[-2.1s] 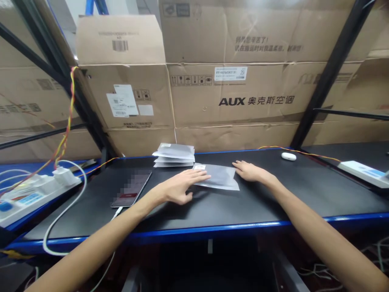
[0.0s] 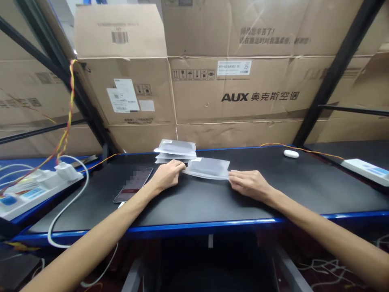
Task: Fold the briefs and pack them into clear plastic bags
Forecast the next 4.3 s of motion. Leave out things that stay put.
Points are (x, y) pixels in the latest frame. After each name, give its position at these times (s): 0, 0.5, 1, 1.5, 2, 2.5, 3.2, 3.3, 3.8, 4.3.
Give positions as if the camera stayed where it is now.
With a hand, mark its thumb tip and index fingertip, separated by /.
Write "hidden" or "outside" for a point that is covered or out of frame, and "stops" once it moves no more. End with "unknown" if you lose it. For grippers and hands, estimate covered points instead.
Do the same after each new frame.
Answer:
clear plastic bag: (208, 168) (210, 167) (212, 166) (209, 165) (211, 165) (216, 155) stops
navy blue briefs: hidden hidden hidden (214, 185) (217, 191) (216, 193) (211, 175) (210, 174) (209, 178) (211, 179)
left hand: (178, 172)/(185, 172) (198, 182)/(206, 174) (212, 174)/(215, 170) (202, 192)/(210, 190) (203, 199)/(214, 197) (200, 201)/(217, 188) (196, 183)/(206, 178) (202, 185)/(208, 179) (205, 169)/(202, 172) (185, 179)/(188, 179)
right hand: (232, 182)/(229, 184) (228, 184)/(224, 185) (229, 183)/(225, 186) (235, 175)/(236, 180) (228, 181)/(221, 176) (225, 169)/(223, 163) (227, 171)/(219, 169) (226, 172)/(219, 169) (215, 181)/(214, 168) (231, 183)/(225, 169)

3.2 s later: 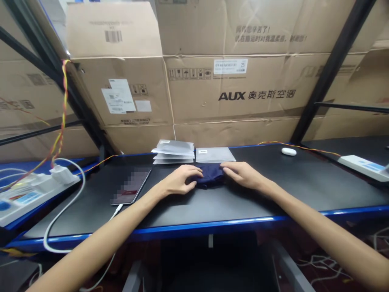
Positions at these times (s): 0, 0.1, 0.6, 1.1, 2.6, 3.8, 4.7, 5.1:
navy blue briefs: (209, 174) (208, 174) (208, 178) (210, 179) (208, 181) (210, 191) stops
left hand: (195, 183)/(204, 178) (201, 185)/(206, 179) (203, 169)/(201, 172) (183, 179)/(187, 180) (176, 176)/(179, 172) (183, 181)/(186, 182) (191, 163)/(192, 165) (199, 175)/(201, 170)
right hand: (225, 170)/(218, 168) (224, 172)/(217, 168) (213, 181)/(212, 167) (229, 182)/(223, 168) (238, 183)/(231, 175) (243, 178)/(237, 174) (231, 161)/(231, 161) (225, 164)/(224, 162)

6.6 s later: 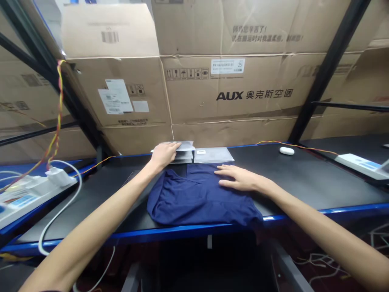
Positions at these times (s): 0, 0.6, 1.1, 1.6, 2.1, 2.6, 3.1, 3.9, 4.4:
clear plastic bag: (176, 146) (213, 173) (209, 173) (209, 174) (209, 172) (207, 171) (204, 169) stops
left hand: (174, 151)/(181, 144) (206, 184)/(218, 176) (182, 180)/(190, 178) (183, 180)/(185, 181) (184, 182)/(185, 183) (180, 178)/(183, 182) (175, 173)/(179, 176) (203, 180)/(209, 169) (203, 178)/(210, 175)
right hand: (220, 184)/(214, 173) (235, 170)/(228, 170) (223, 175)/(217, 167) (222, 174)/(215, 172) (190, 185)/(194, 186) (205, 184)/(206, 185) (232, 179)/(230, 181) (227, 181)/(224, 182) (229, 180)/(226, 182)

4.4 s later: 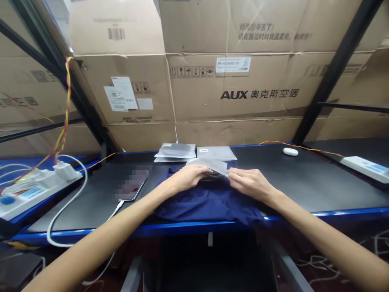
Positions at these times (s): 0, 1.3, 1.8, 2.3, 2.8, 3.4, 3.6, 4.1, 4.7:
clear plastic bag: (208, 166) (216, 152) stops
black briefs: (211, 174) (209, 191) (209, 175) (213, 179) (213, 176) (228, 174) (228, 174) (220, 179) (213, 180)
left hand: (205, 177)/(212, 174) (193, 188)/(206, 190) (201, 174)/(206, 170) (201, 191)/(215, 174) (196, 183)/(206, 179) (234, 186)/(229, 177) (237, 184)/(230, 181) (215, 166)/(211, 169) (189, 183)/(196, 172)
right hand: (231, 179)/(228, 182) (236, 156)/(228, 155) (232, 160)/(227, 157) (233, 184)/(225, 173) (236, 190)/(227, 175) (239, 177)/(229, 174) (238, 179)/(227, 175) (236, 186)/(227, 175) (240, 183)/(230, 178)

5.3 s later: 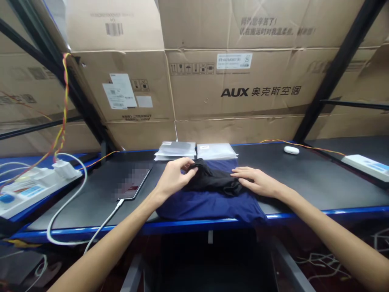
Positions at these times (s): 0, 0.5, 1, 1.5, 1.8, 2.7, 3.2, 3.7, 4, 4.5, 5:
black briefs: (211, 178) (200, 179) (202, 179) (204, 180) (202, 189) (207, 185) (207, 187) (208, 189) stops
left hand: (196, 169)/(196, 169) (162, 180)/(166, 173) (180, 175)/(183, 172) (173, 195)/(177, 195) (175, 210)/(176, 209) (200, 158)/(200, 157) (199, 160)/(197, 156) (201, 191)/(205, 173) unknown
right hand: (240, 181)/(230, 176) (241, 180)/(231, 178) (237, 184)/(233, 180) (252, 184)/(249, 187) (250, 208)/(243, 209) (239, 154)/(236, 156) (234, 158)/(233, 158) (220, 189)/(212, 172) unknown

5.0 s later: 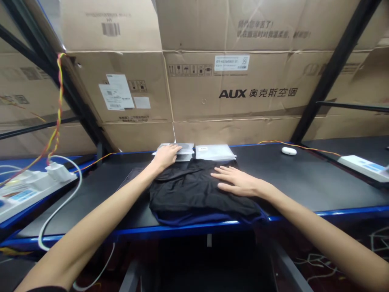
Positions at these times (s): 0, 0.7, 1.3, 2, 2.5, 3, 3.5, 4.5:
clear plastic bag with dark briefs: (176, 148) (207, 169) (206, 170) (206, 170) (208, 169) (207, 168) (201, 166) (204, 166)
left hand: (174, 155)/(182, 148) (201, 179)/(213, 170) (179, 175)/(185, 174) (182, 180)/(183, 181) (182, 180)/(185, 181) (181, 178)/(184, 181) (175, 170)/(178, 173) (206, 177)/(208, 161)
right hand: (219, 188)/(211, 175) (228, 177)/(222, 177) (230, 175)/(223, 175) (192, 186)/(191, 184) (190, 183)/(191, 183) (198, 183)/(198, 184) (230, 175)/(230, 177) (225, 180)/(226, 181)

